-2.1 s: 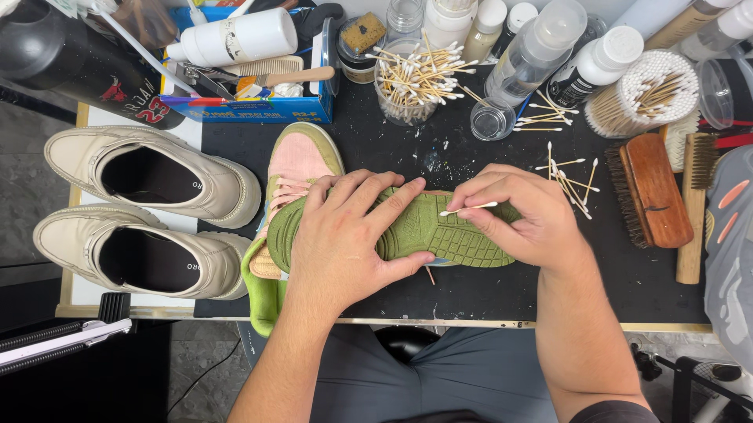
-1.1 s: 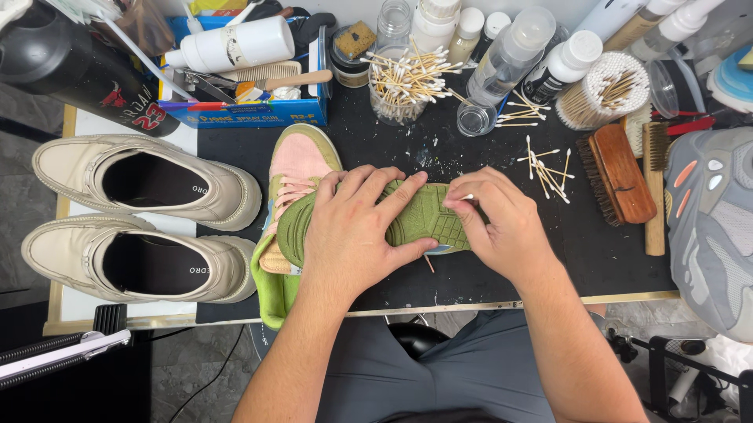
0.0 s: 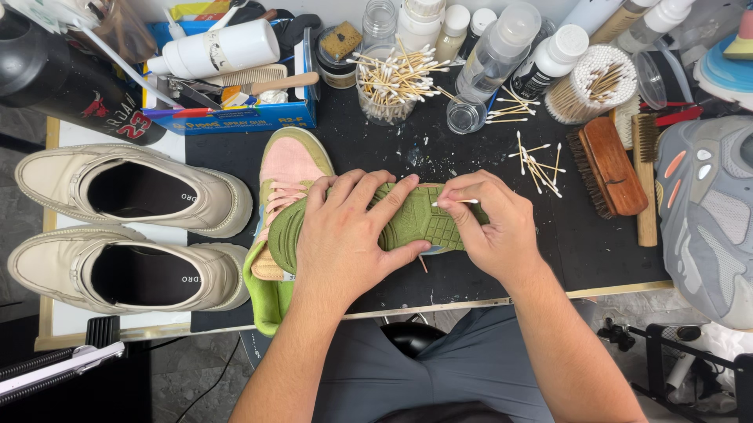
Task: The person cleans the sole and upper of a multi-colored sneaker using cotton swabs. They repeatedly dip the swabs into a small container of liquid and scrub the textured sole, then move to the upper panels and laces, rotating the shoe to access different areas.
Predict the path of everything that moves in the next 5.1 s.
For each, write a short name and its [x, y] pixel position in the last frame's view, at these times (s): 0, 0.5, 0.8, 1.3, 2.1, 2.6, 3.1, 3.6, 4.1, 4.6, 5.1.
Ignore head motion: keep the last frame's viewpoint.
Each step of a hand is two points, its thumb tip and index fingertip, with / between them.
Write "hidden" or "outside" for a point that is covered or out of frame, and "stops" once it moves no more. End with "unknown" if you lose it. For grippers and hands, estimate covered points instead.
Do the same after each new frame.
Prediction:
cotton swab: [455, 202] [459, 209] [497, 120] [500, 111] [457, 199] [464, 207] [463, 211] [464, 209] [500, 115] [504, 118] [473, 202]
right hand: [443, 200]/[453, 200] [444, 208]/[452, 207] [491, 120]/[495, 119] [498, 108]/[498, 108] [446, 199]/[455, 196] [449, 207]/[458, 201] [449, 208]/[461, 204] [450, 209]/[459, 205] [499, 109]/[494, 107] [502, 114]/[498, 116] [467, 202]/[470, 199]

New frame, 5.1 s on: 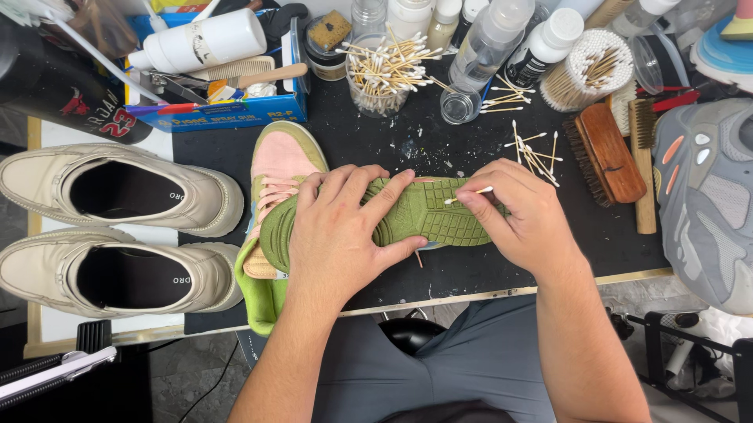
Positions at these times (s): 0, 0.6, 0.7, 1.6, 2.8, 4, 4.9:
cotton swab: [468, 195] [467, 196] [467, 202] [481, 193] [473, 194] [479, 85] [486, 181]
right hand: [462, 195]/[465, 192] [457, 202]/[462, 197] [456, 210]/[461, 205] [468, 196]/[466, 192] [464, 195]/[464, 194] [468, 91]/[479, 100] [473, 187]/[473, 184]

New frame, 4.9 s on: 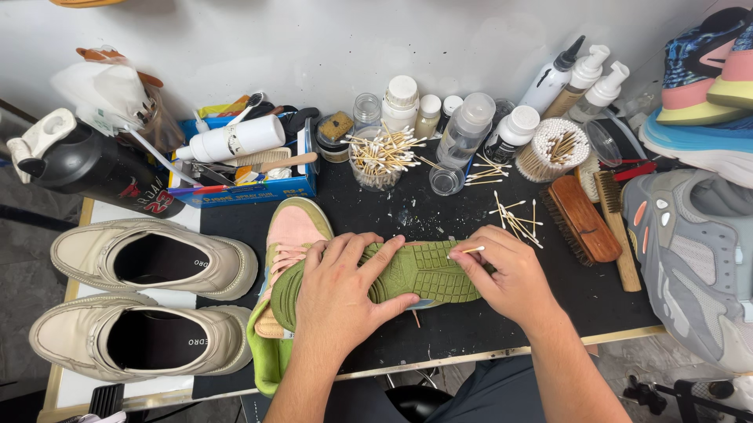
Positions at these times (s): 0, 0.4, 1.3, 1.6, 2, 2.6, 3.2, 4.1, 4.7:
cotton swab: [466, 251] [468, 253] [476, 177] [457, 170] [486, 178] [469, 256] [469, 251] [458, 185] [487, 195]
right hand: [455, 257]/[455, 254] [461, 257]/[461, 255] [467, 180]/[469, 179] [450, 175]/[462, 179] [473, 183]/[473, 187] [460, 259]/[463, 259] [460, 254]/[461, 254] [452, 187]/[454, 183] [476, 199]/[472, 197]

